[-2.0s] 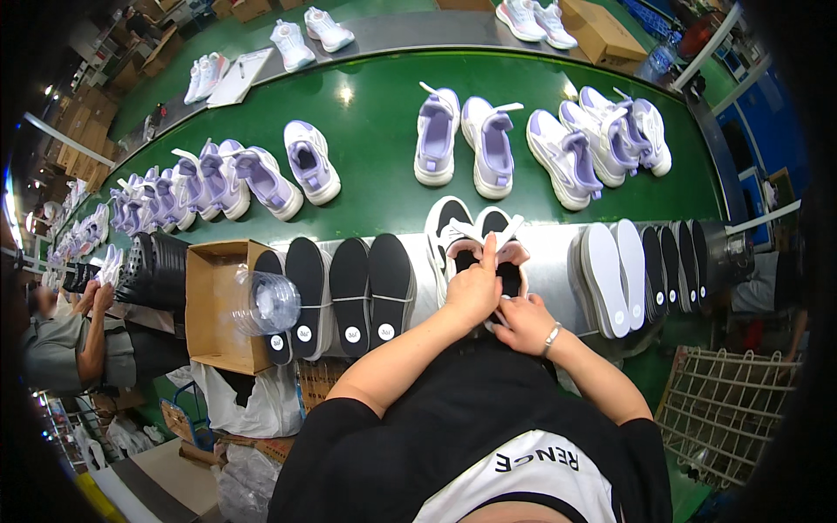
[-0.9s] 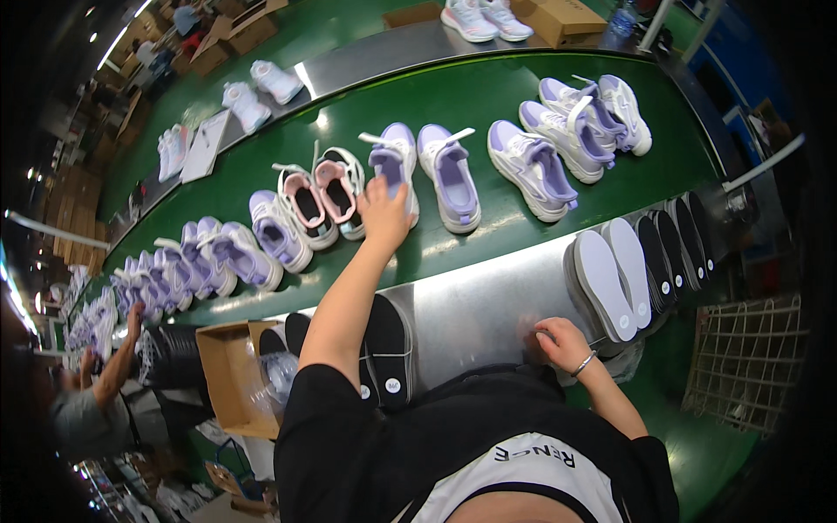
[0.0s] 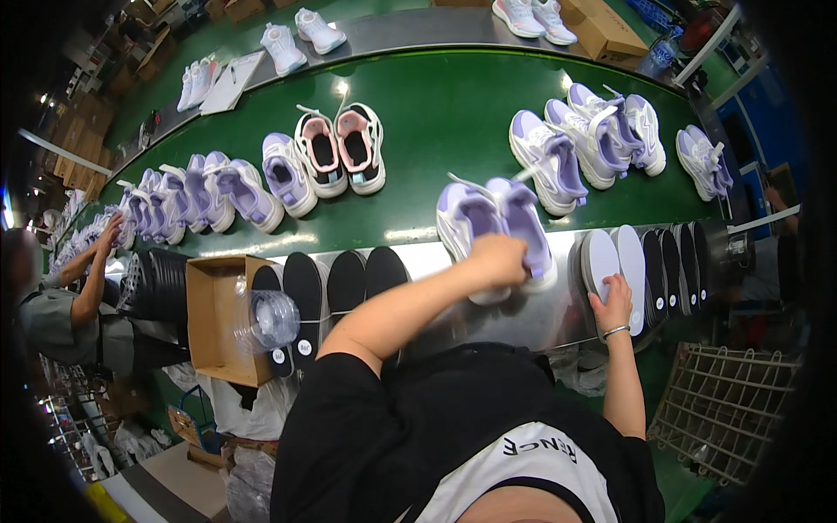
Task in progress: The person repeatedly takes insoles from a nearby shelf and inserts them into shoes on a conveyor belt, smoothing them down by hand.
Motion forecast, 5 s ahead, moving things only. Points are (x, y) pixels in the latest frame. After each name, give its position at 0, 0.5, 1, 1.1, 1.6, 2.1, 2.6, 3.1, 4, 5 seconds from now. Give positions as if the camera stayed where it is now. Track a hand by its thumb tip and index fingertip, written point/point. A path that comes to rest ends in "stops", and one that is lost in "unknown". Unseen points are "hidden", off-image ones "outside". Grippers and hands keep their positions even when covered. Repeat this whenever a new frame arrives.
black, white and pink sneaker (left foot): (320, 154) (320, 154) (331, 165) (318, 172) stops
white and purple sneaker (left foot): (468, 238) (502, 265) (502, 265) (502, 265) (506, 275) (513, 277) (515, 272) (504, 281) stops
white and purple sneaker (right foot): (522, 233) (553, 269) stops
white and purple sneaker: (548, 162) (548, 162) (548, 162) (548, 162) (548, 162) (548, 162) (548, 162) (548, 162) (555, 142) hidden
white insole: (604, 272) (605, 272) (630, 258) (645, 248) (570, 330) (539, 307) (643, 278) (602, 270) (593, 268) hidden
left hand: (518, 271)/(517, 254) (386, 172)/(373, 154) (342, 179)/(334, 164) (395, 183)/(391, 176) (520, 243)/(511, 246) (519, 244)/(507, 249) (511, 247)/(503, 232) (476, 219)/(465, 195) (556, 148)/(538, 135) (665, 364)/(667, 349)
right hand: (595, 295)/(607, 280) (597, 293)/(612, 280) (619, 282)/(632, 276) (633, 281)/(642, 278) (545, 334)/(547, 331) (534, 320)/(539, 324) (627, 295)/(634, 291) (593, 301)/(608, 278) (586, 303)/(603, 278) (540, 518)/(538, 521)

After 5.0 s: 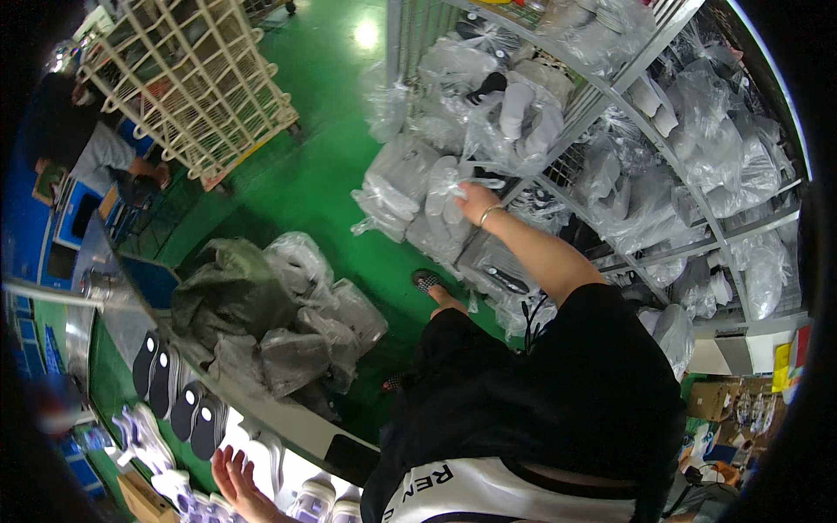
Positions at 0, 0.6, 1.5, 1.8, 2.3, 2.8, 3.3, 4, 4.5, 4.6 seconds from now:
white and purple sneaker (left foot): (347, 510) (347, 510) (347, 510) (347, 510) (347, 510) (347, 510) (347, 510) outside outside outside
white and purple sneaker (right foot): (313, 501) (313, 501) (313, 501) (313, 501) (313, 501) (313, 501) (313, 501) outside outside outside
white insole: hidden hidden hidden hidden (381, 157) outside outside outside outside outside
white insole: hidden hidden hidden hidden (403, 119) (241, 489) (260, 497) (251, 489) hidden hidden
left hand: (228, 460)/(219, 445) (374, 244)/(367, 239) (423, 232)/(413, 229) (406, 274)/(397, 271) (382, 235)/(382, 235) (294, 522)/(274, 503) outside/(316, 519) outside outside outside
right hand: (460, 201)/(465, 189) (521, 123)/(516, 113) (548, 152)/(544, 146) (551, 141)/(545, 137) (442, 169)/(425, 168) (262, 483)/(257, 502) (293, 488)/(279, 489) (294, 516)/(280, 521) outside outside

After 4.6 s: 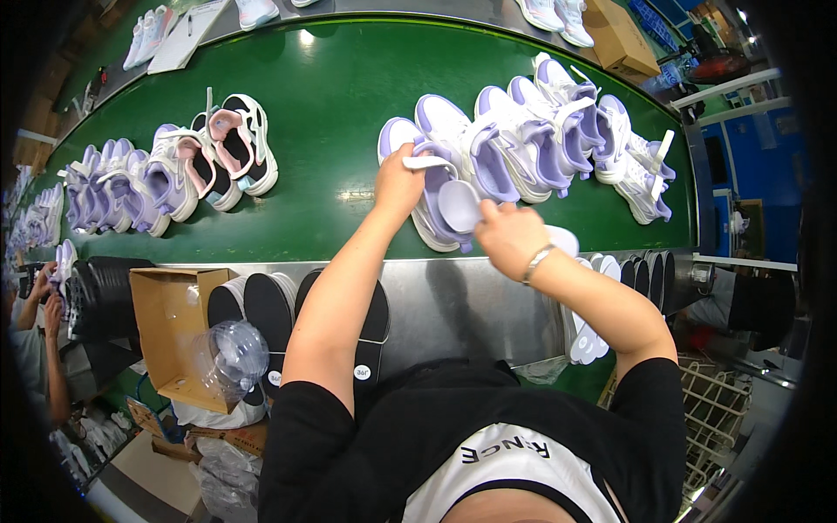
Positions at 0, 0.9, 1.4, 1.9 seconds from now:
white insole: (497, 222) (441, 199) hidden hidden
left hand: (430, 158)/(421, 153) (429, 185)/(415, 166) (426, 192)/(417, 165) (430, 193)/(417, 165)
right hand: (489, 238)/(488, 234) (437, 219)/(440, 221) (440, 226)/(434, 219) (453, 234)/(448, 223)

